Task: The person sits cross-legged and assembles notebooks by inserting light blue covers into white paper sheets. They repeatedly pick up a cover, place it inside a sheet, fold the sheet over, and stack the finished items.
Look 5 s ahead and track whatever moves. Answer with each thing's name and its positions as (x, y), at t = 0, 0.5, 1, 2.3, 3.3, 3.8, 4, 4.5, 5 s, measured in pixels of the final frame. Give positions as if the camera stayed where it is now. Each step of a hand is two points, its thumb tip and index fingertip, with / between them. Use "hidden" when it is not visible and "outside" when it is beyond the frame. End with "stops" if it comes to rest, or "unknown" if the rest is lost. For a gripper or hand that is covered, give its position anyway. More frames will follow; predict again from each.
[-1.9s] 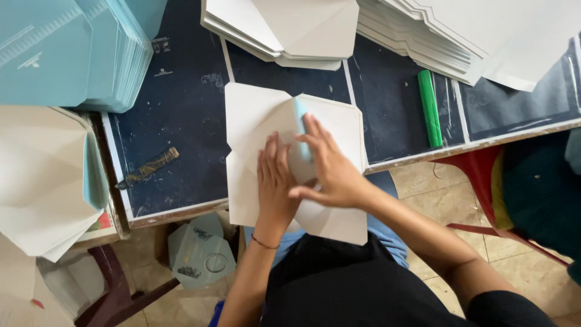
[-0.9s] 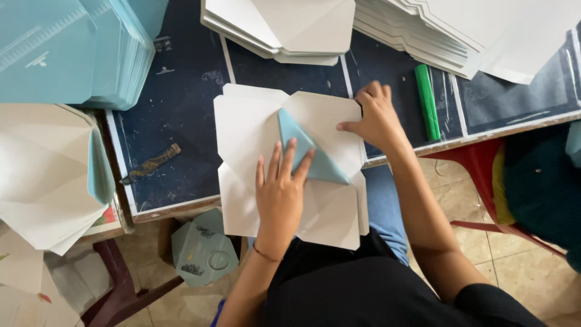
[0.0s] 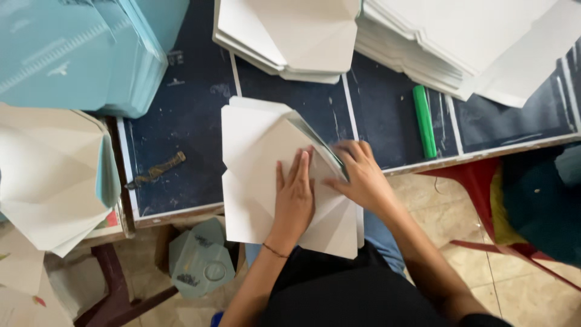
small batch of creased envelope sheets: (286, 177) (317, 50) hidden hidden hidden hidden hidden hidden hidden
thick stack of creased envelope sheets: (286, 35) (288, 25) (290, 16) (286, 173) (294, 150) (302, 19) outside outside outside
left hand: (312, 185)/(307, 158) (292, 181)/(269, 167) (261, 200)/(256, 185) (232, 199)/(201, 176) (231, 141)/(226, 143) (209, 140)/(214, 140) (210, 139)/(219, 137) (209, 138)/(216, 137) (216, 137)/(222, 137)
right hand: (325, 190)/(332, 155) (397, 36)/(394, 33) (332, 35)/(330, 48) (359, 163)/(380, 93) (347, 182)/(348, 151) (406, 76)/(405, 44) unknown

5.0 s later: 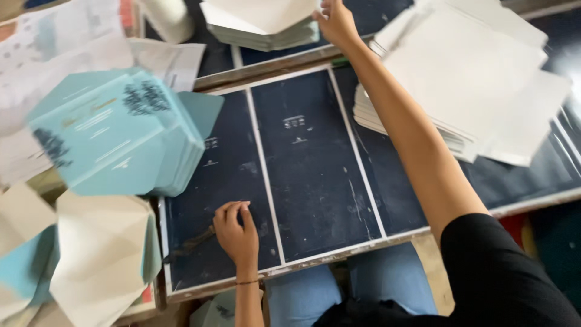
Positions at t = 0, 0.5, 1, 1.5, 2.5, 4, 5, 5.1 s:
thick stack of creased envelope sheets: (261, 16) (273, 48) stops
stack of flat white and blue envelope sheets: hidden hidden (448, 73) (476, 75) (446, 67) (358, 230) (377, 256) (364, 256)
left hand: (244, 212)/(248, 210) (245, 212)/(251, 211) (246, 215)/(253, 213) (246, 213)/(253, 211) (248, 210)/(253, 209) (315, 264)/(286, 248) (330, 319)/(262, 270) (302, 300)/(241, 261)
right hand: (307, 15)/(313, 0) (421, 126)/(439, 92) (439, 95)/(436, 92) (479, 68)/(484, 69) (431, 97)/(402, 98) (412, 260)/(424, 236) (464, 250)/(452, 191) (467, 272)/(453, 201)

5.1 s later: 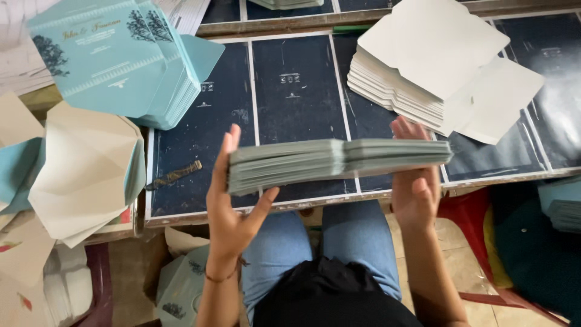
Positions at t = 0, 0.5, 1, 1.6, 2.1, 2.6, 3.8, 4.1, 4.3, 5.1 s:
stack of flat white and blue envelope sheets: (336, 161) (344, 157) (334, 160) (337, 171) (348, 176) (352, 158) (352, 175) (357, 174) (361, 156) (339, 141)
left hand: (275, 193)/(227, 143) (288, 192)/(245, 134) (285, 184)/(252, 155) (284, 206)/(226, 140) (281, 200)/(240, 151) (297, 195)/(253, 146) (294, 191)/(267, 156) (292, 185)/(262, 156) (292, 184)/(252, 139) (288, 177)/(255, 142)
right hand: (420, 185)/(420, 131) (283, 218)/(301, 134) (358, 174)/(401, 149) (415, 197)/(411, 138) (420, 190)/(432, 140) (293, 224)/(304, 134) (419, 220)/(454, 132) (559, 292)/outside (467, 212)/(487, 154) (400, 145)/(413, 118)

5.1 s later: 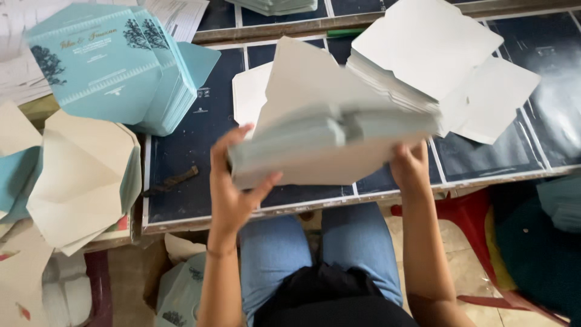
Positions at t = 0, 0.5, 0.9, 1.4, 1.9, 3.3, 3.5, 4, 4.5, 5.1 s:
stack of flat white and blue envelope sheets: (331, 144) (340, 210) (344, 207) (344, 206) (347, 198) (342, 157) (349, 150) (349, 147) (353, 155) (350, 154)
few loose white envelope sheets: (286, 82) (286, 82) (280, 108) (265, 123) (306, 127) hidden hidden hidden hidden hidden
left hand: (280, 179)/(246, 145) (280, 221)/(256, 178) (286, 228)/(261, 193) (286, 217)/(261, 192) (285, 203)/(257, 191) (285, 180)/(242, 131) (286, 175)/(262, 143) (286, 170)/(258, 136) (284, 179)/(254, 145) (282, 171)/(254, 133)
right hand: (393, 146)/(405, 119) (350, 109)/(351, 119) (316, 129)/(345, 104) (311, 130)/(334, 103) (353, 139)/(357, 111) (402, 176)/(426, 125) (413, 169)/(492, 125) (322, 183)/(329, 114) (397, 174)/(470, 117) (418, 166)/(426, 136)

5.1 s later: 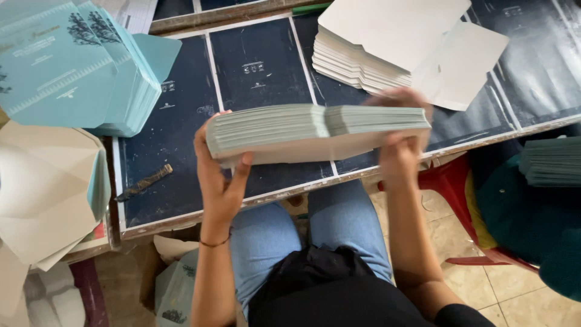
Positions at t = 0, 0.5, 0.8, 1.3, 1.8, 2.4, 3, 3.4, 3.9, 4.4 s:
stack of flat white and blue envelope sheets: (318, 133) (317, 133) (317, 133) (302, 134) (274, 183) (274, 179) (268, 175) (273, 174) stops
left hand: (249, 158)/(214, 121) (246, 162)/(224, 130) (239, 160)/(221, 131) (222, 171)/(191, 144) (274, 199)/(279, 178) (292, 205)/(296, 189) (293, 203)/(295, 188) (286, 200)/(286, 163) (296, 196)/(298, 176) (296, 202)/(283, 182)
right hand: (388, 137)/(395, 106) (400, 143)/(426, 92) (396, 130)/(411, 96) (383, 123)/(401, 98) (323, 139)/(332, 134) (334, 143)/(347, 133) (305, 161)/(311, 153) (293, 182)/(289, 158) (332, 153)/(348, 132) (274, 182)/(289, 163)

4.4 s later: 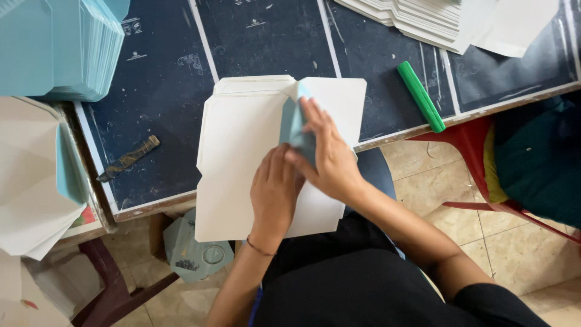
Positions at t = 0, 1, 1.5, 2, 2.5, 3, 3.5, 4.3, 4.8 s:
small batch of creased envelope sheets: (268, 166) (264, 178) (262, 176) (266, 177) (262, 179) (266, 172) (260, 188) (265, 179) (265, 136)
left hand: (308, 175)/(293, 154) (293, 165)/(313, 149) (294, 158)/(318, 139) (308, 142)/(310, 145) (288, 162)/(295, 148) (316, 132)/(324, 129) (302, 147)/(299, 155) (308, 140)/(318, 126) (264, 169)/(263, 168)
right hand: (285, 161)/(303, 136) (342, 113)/(350, 99) (327, 130)/(321, 109) (350, 112)/(367, 86) (292, 157)/(304, 137) (351, 111)/(367, 85) (351, 110)/(361, 79) (320, 168)/(330, 114) (338, 119)/(342, 110)

